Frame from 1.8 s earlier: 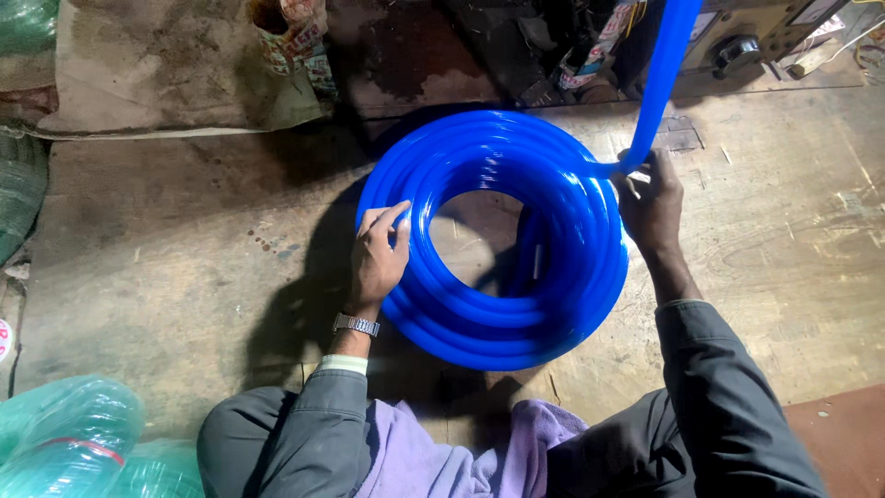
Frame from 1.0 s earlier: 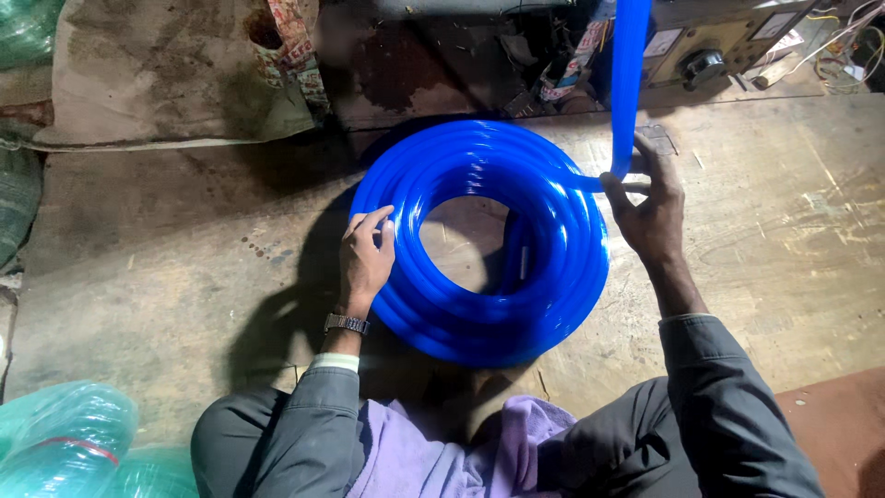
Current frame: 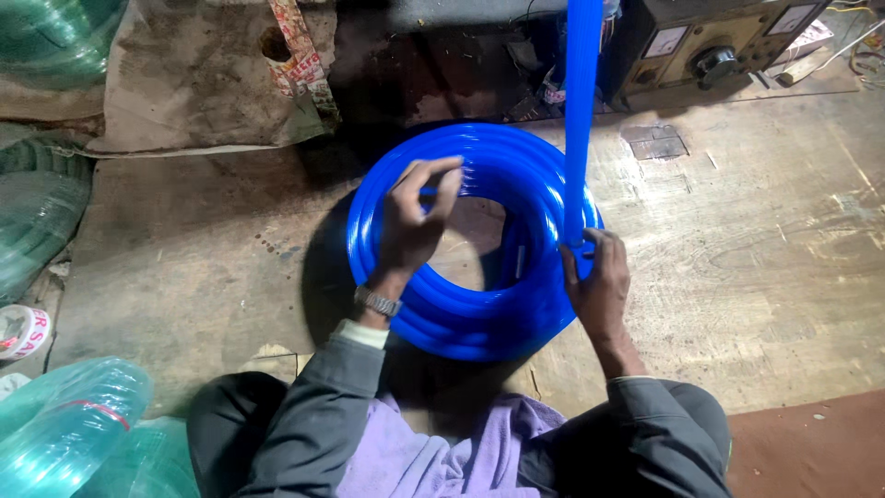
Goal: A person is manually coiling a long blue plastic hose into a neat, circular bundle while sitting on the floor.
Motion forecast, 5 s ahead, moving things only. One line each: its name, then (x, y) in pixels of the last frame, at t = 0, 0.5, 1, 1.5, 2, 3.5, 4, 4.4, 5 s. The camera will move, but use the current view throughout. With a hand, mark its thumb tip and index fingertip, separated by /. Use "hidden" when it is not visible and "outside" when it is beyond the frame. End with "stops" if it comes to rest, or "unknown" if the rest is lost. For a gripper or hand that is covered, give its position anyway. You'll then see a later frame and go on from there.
blue plastic hose: (484, 183) (525, 194) (503, 192) (505, 200) (493, 198) (477, 216) (461, 204) (483, 200) (462, 200)
left hand: (455, 170)/(461, 158) (568, 114)/(541, 65) (540, 90)/(505, 70) (507, 183)/(521, 171) (492, 235)/(512, 203) (428, 300)/(449, 300) (419, 286)/(440, 287) (482, 284)/(482, 292) (420, 286)/(430, 303)
right hand: (557, 244)/(582, 230) (554, 256)/(569, 241) (560, 262)/(569, 244) (572, 279)/(582, 245) (573, 295)/(581, 256) (530, 322)/(557, 287) (530, 310)/(553, 273) (559, 303)/(573, 263) (532, 313)/(553, 276)

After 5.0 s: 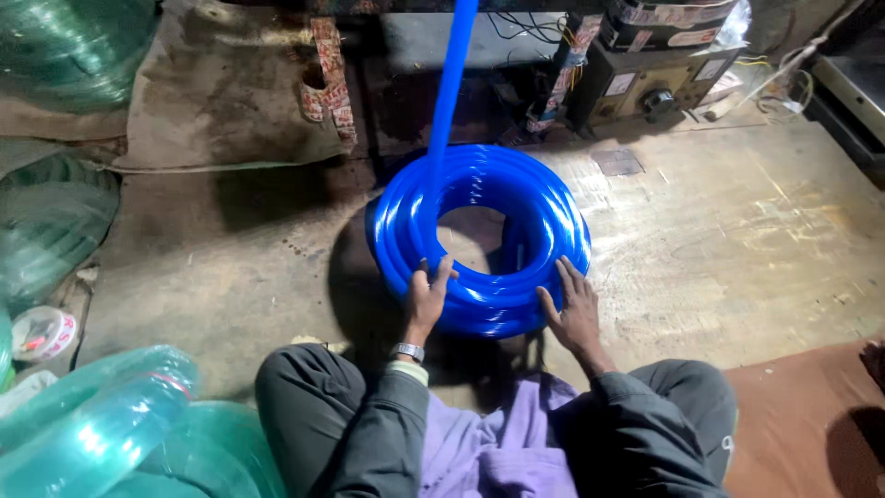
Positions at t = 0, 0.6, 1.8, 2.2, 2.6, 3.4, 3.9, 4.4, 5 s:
left hand: (447, 257)/(453, 277) (442, 272)/(434, 275) (441, 264)/(412, 260) (434, 261)/(404, 245) (432, 262)/(407, 242) (431, 264)/(418, 244) (435, 272)/(420, 251) (413, 234)/(407, 219) (419, 228)/(415, 209)
right hand: (538, 289)/(555, 261) (536, 294)/(561, 269) (532, 294)/(558, 267) (508, 309)/(511, 294) (504, 309)/(509, 296) (498, 314)/(492, 294) (493, 317)/(489, 294) (484, 319)/(477, 293) (473, 246)/(473, 236)

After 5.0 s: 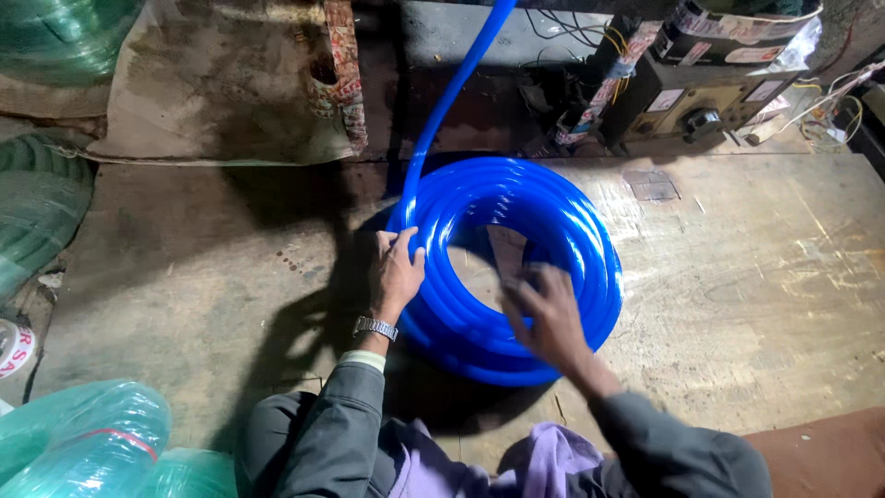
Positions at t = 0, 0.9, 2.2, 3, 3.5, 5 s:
right hand: (504, 295)/(505, 282) (551, 48)/(559, 27) (635, 129)/(653, 113) (621, 155)/(636, 139) (628, 171)/(642, 154) (606, 220)/(617, 207)

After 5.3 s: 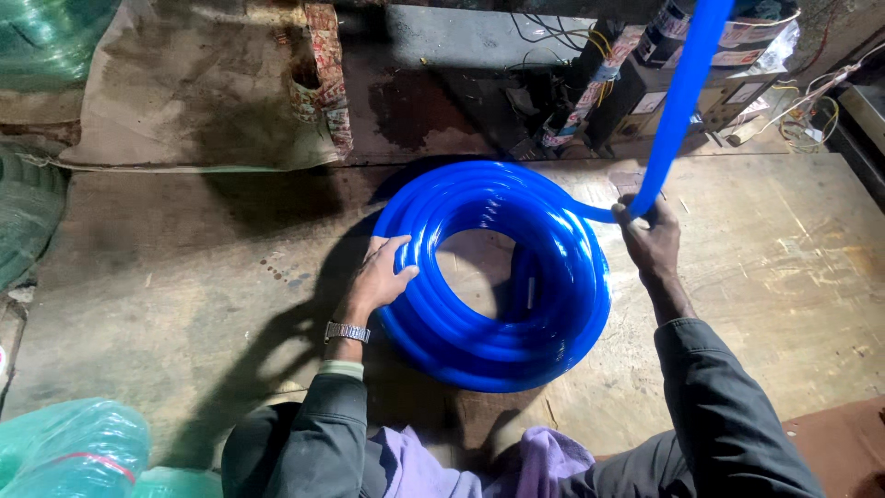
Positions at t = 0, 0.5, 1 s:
right hand: (610, 204)/(624, 195) (631, 243)/(642, 235) (607, 267)/(624, 261)

